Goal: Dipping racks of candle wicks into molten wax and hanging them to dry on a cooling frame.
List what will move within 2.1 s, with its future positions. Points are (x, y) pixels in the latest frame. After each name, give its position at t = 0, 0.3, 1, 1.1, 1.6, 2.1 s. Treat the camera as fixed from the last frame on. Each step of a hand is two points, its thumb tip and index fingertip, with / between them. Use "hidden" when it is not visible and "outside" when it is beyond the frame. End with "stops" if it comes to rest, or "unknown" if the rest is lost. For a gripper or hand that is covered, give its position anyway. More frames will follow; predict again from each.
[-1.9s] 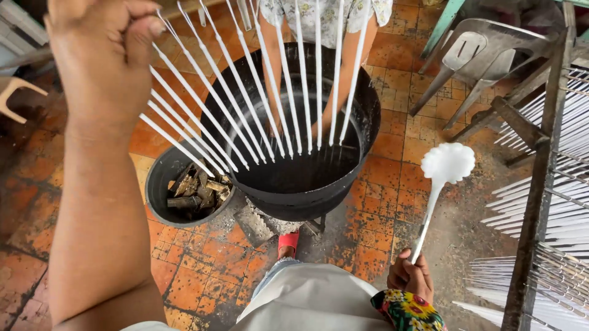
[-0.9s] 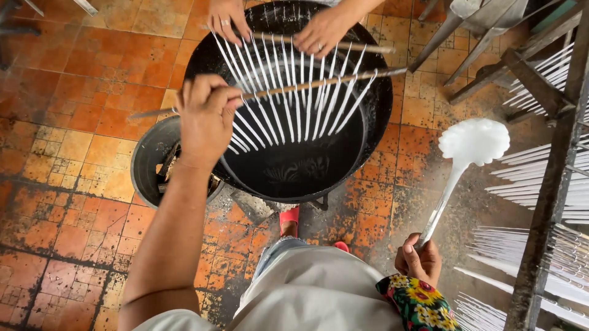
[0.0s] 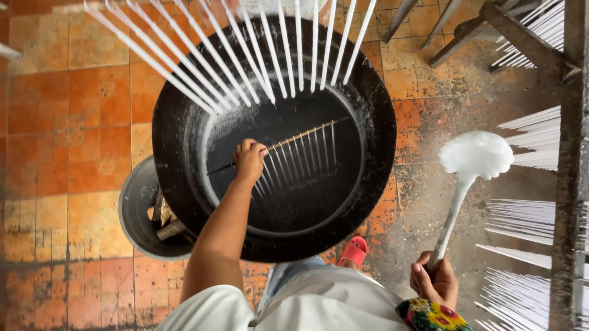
wooden rod with hanging white candles: (290, 152) (286, 144) (291, 153) (293, 155) (290, 175) (290, 213)
wax-coated metal ladle: (463, 186) (453, 193) (468, 183) (475, 180) (520, 187) (517, 192)
left hand: (265, 151)/(265, 152) (264, 145)/(265, 146) (262, 158)/(265, 161) (261, 163)/(264, 165) (245, 175)/(241, 172) (218, 213)/(200, 210)
right hand: (414, 265)/(418, 265) (400, 265)/(405, 269) (419, 261)/(423, 262) (427, 261)/(431, 262) (460, 270)/(461, 273) (463, 274)/(464, 276)

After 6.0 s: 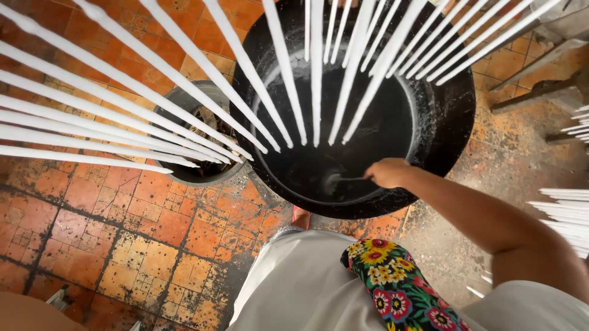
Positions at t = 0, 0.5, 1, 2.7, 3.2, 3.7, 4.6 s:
wooden rod with hanging white candles: hidden hidden (239, 175) hidden hidden (415, 142) (357, 143)
wax-coated metal ladle: (342, 180) (289, 121) (343, 172) (496, 227) (512, 228) (519, 227) (507, 203)
right hand: (372, 177)/(365, 179) (314, 140)/(308, 137) (386, 224)/(382, 204) (470, 296)/(462, 283) (480, 297)/(471, 282) (484, 296)/(475, 281) (473, 274)/(463, 257)

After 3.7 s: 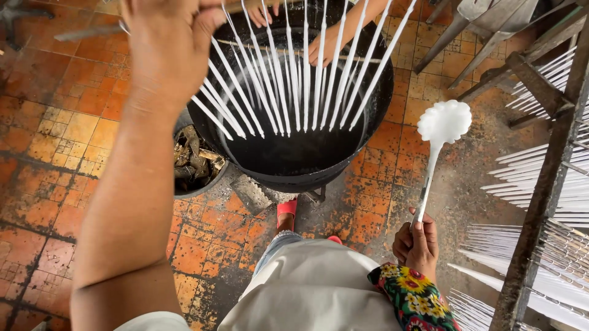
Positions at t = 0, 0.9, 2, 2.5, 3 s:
wooden rod with hanging white candles: (290, 51) (308, 120) (309, 101) (305, 31) (319, 6)
wax-coated metal ladle: (434, 152) (427, 138) (447, 149) (466, 161) (463, 167)
left hand: (226, 5)/(204, 20) (284, 111)/(285, 116) (282, 94)/(284, 100) outside outside
right hand: (418, 223)/(410, 211) (406, 205)/(398, 194) (417, 217)/(411, 204) (436, 233)/(427, 219) (439, 242)/(428, 225)

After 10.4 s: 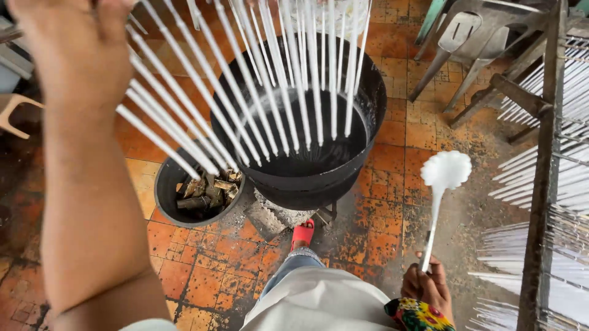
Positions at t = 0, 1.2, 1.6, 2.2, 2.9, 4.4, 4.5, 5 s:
wooden rod with hanging white candles: (248, 78) hidden (292, 44) (308, 125) (319, 140) (319, 129) (321, 124) (317, 57)
wax-coated metal ladle: (437, 195) (469, 182) (463, 182) (452, 185) (452, 186) (450, 202) (450, 202) (474, 200)
right hand: (419, 271)/(417, 255) (426, 247)/(426, 238) (422, 248)/(422, 239) (417, 245)/(417, 237) (406, 234)/(408, 227) unknown

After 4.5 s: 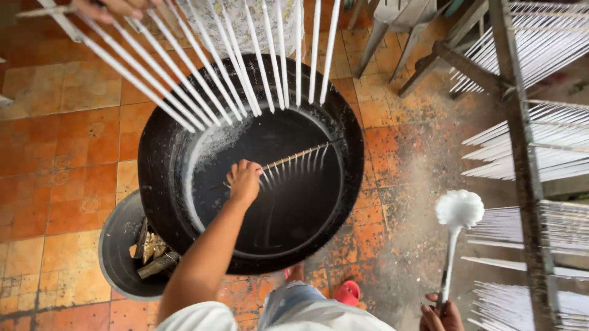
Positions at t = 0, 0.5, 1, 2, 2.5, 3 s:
wooden rod with hanging white candles: (285, 166) (279, 147) (263, 173) (231, 181) (213, 164) (196, 147)
wax-coated metal ladle: (453, 236) (490, 250) (495, 246) (413, 217) (331, 202) (326, 184)
left hand: (259, 171)/(260, 172) (225, 138)/(226, 139) (190, 152)/(195, 157) (152, 157)/(136, 153) unknown
right hand: (422, 306)/(426, 298) (464, 324)/(464, 314) (475, 319)/(467, 306) (458, 288)/(437, 274) (398, 223)/(380, 211) (351, 177)/(344, 177)

